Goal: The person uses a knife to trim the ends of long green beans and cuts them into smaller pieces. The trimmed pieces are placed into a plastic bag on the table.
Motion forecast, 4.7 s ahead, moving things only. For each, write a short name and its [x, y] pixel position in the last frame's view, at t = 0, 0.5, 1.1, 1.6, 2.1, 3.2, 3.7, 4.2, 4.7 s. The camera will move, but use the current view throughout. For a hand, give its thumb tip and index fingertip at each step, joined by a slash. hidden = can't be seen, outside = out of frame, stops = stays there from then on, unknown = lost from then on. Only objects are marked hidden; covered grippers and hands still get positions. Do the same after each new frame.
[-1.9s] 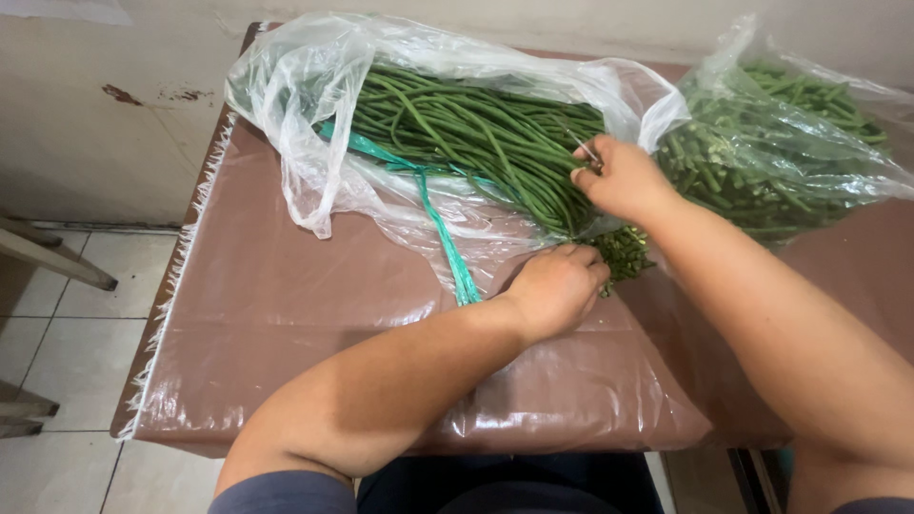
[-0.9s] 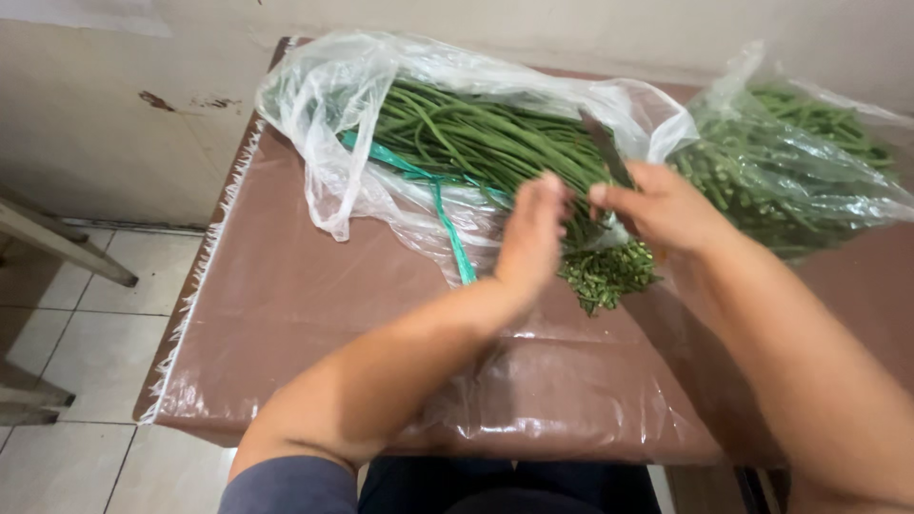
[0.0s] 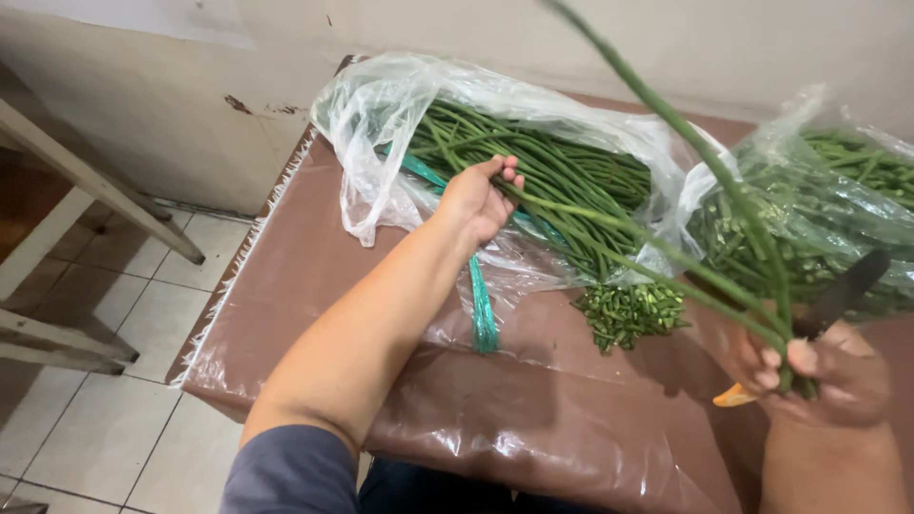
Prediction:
small knife with orange handle: [811, 323] [737, 288] [651, 315] [707, 285] [715, 289] [699, 290] stops
small bunch of long green beans: [650, 248] [634, 252] [452, 277] [468, 295] [472, 300] [477, 302] [478, 302] [487, 300] [510, 299]
left hand: [500, 153]/[506, 156] [500, 134]/[495, 85] [605, 364]/[623, 308] [619, 289]/[617, 283] [619, 296]/[615, 304] [623, 303]/[644, 288] [606, 304]/[640, 282] [605, 306]/[655, 271] [632, 293]/[654, 273]
right hand: [811, 350]/[774, 354] [734, 307]/[710, 318] [648, 344]/[626, 352] [658, 301]/[670, 266] [665, 291]/[680, 276] [641, 302]/[656, 284] [646, 302]/[664, 284] [652, 298]/[664, 280] [663, 288]/[660, 284]

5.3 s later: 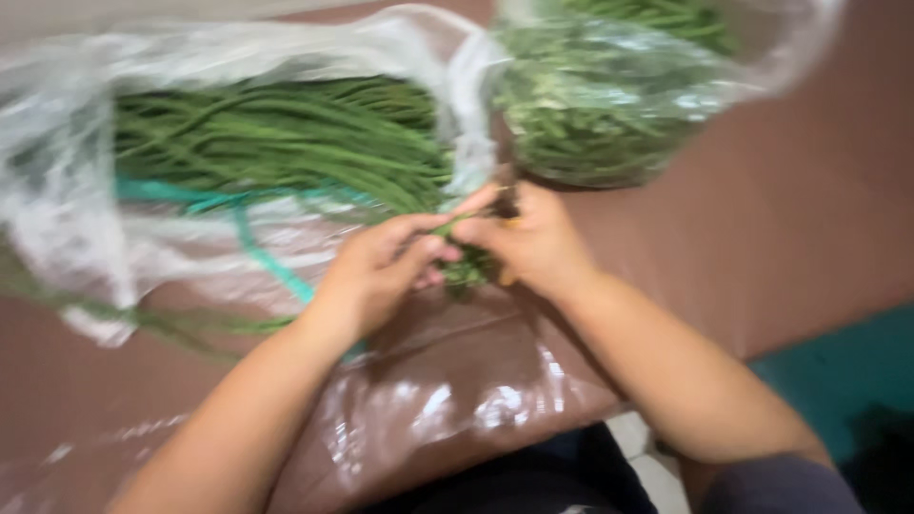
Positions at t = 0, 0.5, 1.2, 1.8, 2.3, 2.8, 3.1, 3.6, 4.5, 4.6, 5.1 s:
small knife with orange handle: [506, 200] [509, 196] [450, 215] [455, 212] [473, 187] [488, 202] [515, 180] [446, 210] [450, 213] [451, 213] [440, 221]
small bunch of long green beans: [271, 326] [269, 333] [268, 340] [277, 342] [262, 340] [272, 339] [291, 321] [284, 329] [283, 332] [283, 332] [290, 317]
left hand: [434, 242]/[451, 225] [441, 250]/[456, 219] [434, 239]/[435, 227] [458, 258]/[463, 250] [438, 245]/[441, 233] [442, 244]/[434, 229] [441, 259]/[436, 247] [433, 242]/[425, 242] [436, 244]/[431, 241] [436, 244]/[429, 243] [418, 242]/[420, 215]
right hand: [461, 226]/[462, 217] [476, 219]/[471, 211] [464, 225]/[435, 194] [471, 214]/[464, 233] [487, 190]/[467, 203] [467, 219]/[455, 204] [482, 199]/[486, 199] [463, 225]/[438, 181] [465, 225]/[454, 194] [464, 225]/[454, 192] [452, 233]/[449, 169]

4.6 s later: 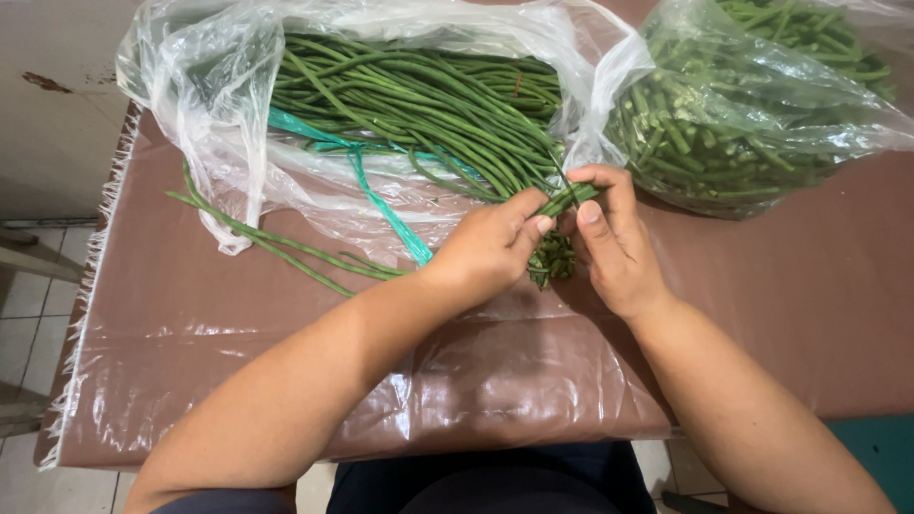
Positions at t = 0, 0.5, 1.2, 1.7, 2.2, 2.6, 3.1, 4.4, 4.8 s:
small knife with orange handle: [573, 196] [562, 201] [570, 202] [573, 202] [573, 196] [610, 197] [648, 165] [570, 165] outside
small bunch of long green beans: [388, 273] [400, 260] [373, 272] [380, 281] [395, 286] [386, 287] [561, 211] [383, 296] [345, 294]
left hand: [550, 222]/[541, 221] [535, 216]/[542, 191] [544, 219]/[547, 221] [557, 232]/[555, 233] [564, 242]/[551, 239] [564, 232]/[559, 225] [548, 233]/[539, 232] [566, 254]/[566, 239] [555, 236]/[547, 225]
right hand: [588, 209]/[578, 177] [575, 214]/[583, 153] [583, 216]/[567, 170] [585, 213]/[586, 192] [587, 202]/[589, 207] [625, 187]/[605, 188] [652, 174]/[629, 177] [582, 176]/[581, 183] outside

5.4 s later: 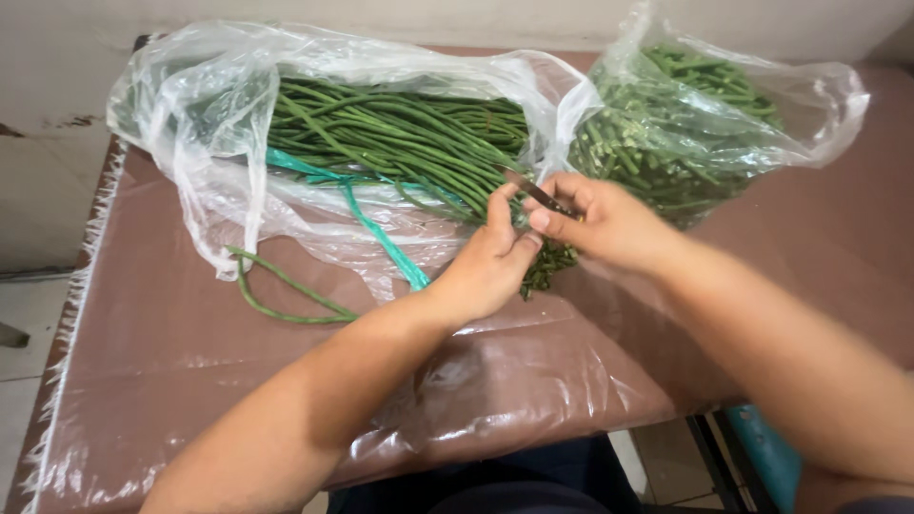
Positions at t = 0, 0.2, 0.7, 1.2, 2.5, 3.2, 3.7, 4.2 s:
small knife with orange handle: [551, 204] [592, 177] [557, 216] [558, 217] [576, 219] [553, 230] [586, 212] [611, 213]
small bunch of long green beans: [347, 316] [541, 226] [541, 217] [544, 221] [544, 229] [551, 234] [545, 241] [557, 242]
left hand: [542, 230]/[517, 169] [539, 243]/[538, 215] [535, 232]/[534, 239] [537, 236]/[537, 247] [534, 244]/[533, 249] [545, 247]/[543, 250] [548, 255]/[539, 226] [544, 260]/[538, 259]
right hand: [535, 217]/[528, 208] [560, 188]/[562, 186] [573, 222]/[556, 182] [573, 227]/[553, 194] [593, 220]/[566, 209] [566, 237]/[559, 222] [571, 230]/[572, 222] [593, 208]/[594, 211]

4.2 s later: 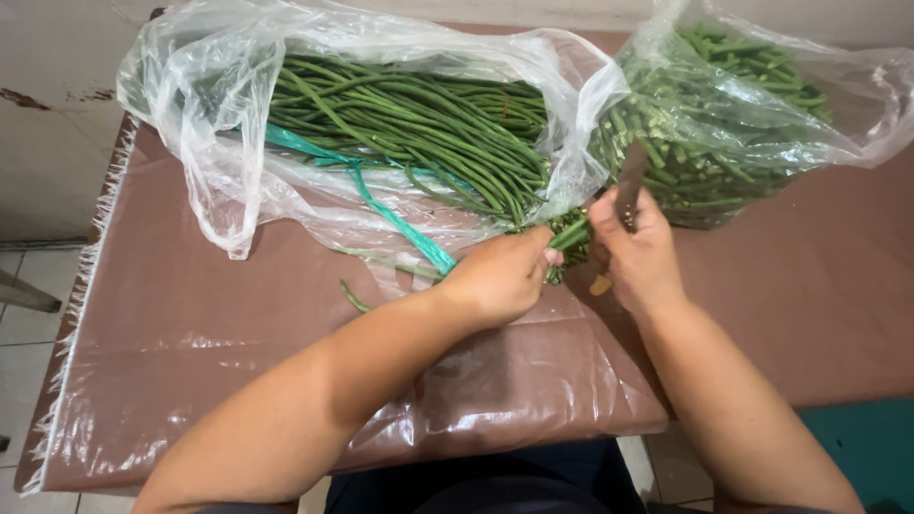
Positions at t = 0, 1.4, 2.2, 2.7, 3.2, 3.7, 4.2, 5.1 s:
small knife with orange handle: [626, 208] [609, 201] [812, 26] [598, 173] [566, 204] [566, 217] [564, 216] [575, 208]
small bunch of long green beans: [566, 237] [566, 250] [524, 233] [542, 221] [542, 209] [543, 219] [552, 240] [528, 219]
left hand: [551, 256]/[545, 254] [565, 263]/[561, 267] [526, 248]/[518, 168] [530, 249]/[537, 227] [534, 236]/[541, 246] [532, 241]/[532, 246] [547, 255]/[545, 262] [558, 240]/[544, 247]
right hand: [606, 203]/[608, 206] [585, 198]/[588, 200] [760, 38]/[768, 46] [567, 184]/[571, 185] [578, 215]/[563, 165] [581, 226]/[552, 188] [580, 217]/[564, 221] [591, 202]/[580, 210]

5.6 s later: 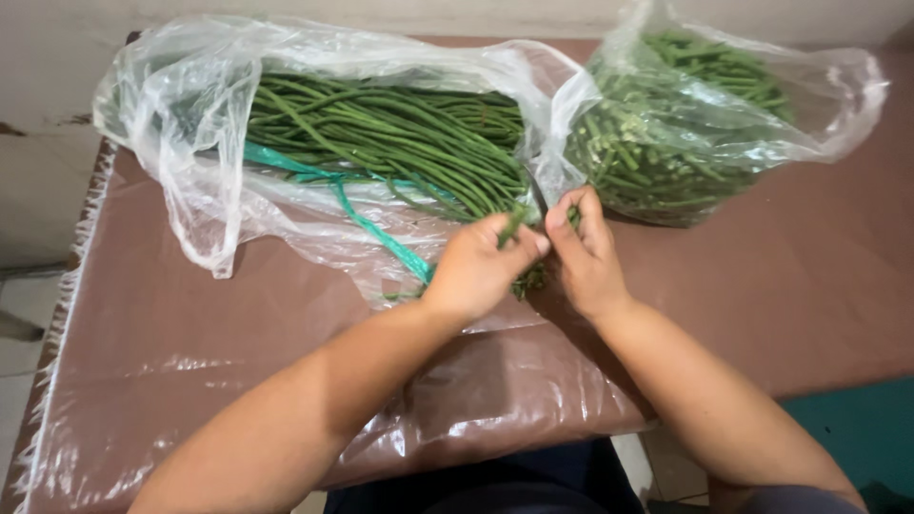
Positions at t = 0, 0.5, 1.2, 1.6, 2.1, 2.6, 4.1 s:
small knife with orange handle: [543, 208] [825, 53] [602, 166] [555, 196] [558, 207] [557, 202] [543, 215]
small bunch of long green beans: [511, 228] [511, 239] [542, 203] [535, 208] [539, 217] [547, 229] [537, 224]
left hand: [542, 243]/[536, 251] [535, 257]/[522, 218] [524, 233]/[518, 224] [519, 226]/[534, 237] [525, 236]/[537, 242] [539, 244]/[540, 253] [529, 237]/[535, 242]
right hand: [555, 211]/[558, 215] [820, 9]/[809, 37] [569, 174]/[570, 172] [570, 213]/[549, 168] [575, 217]/[554, 190] [572, 206]/[564, 211] [558, 220]/[544, 209]

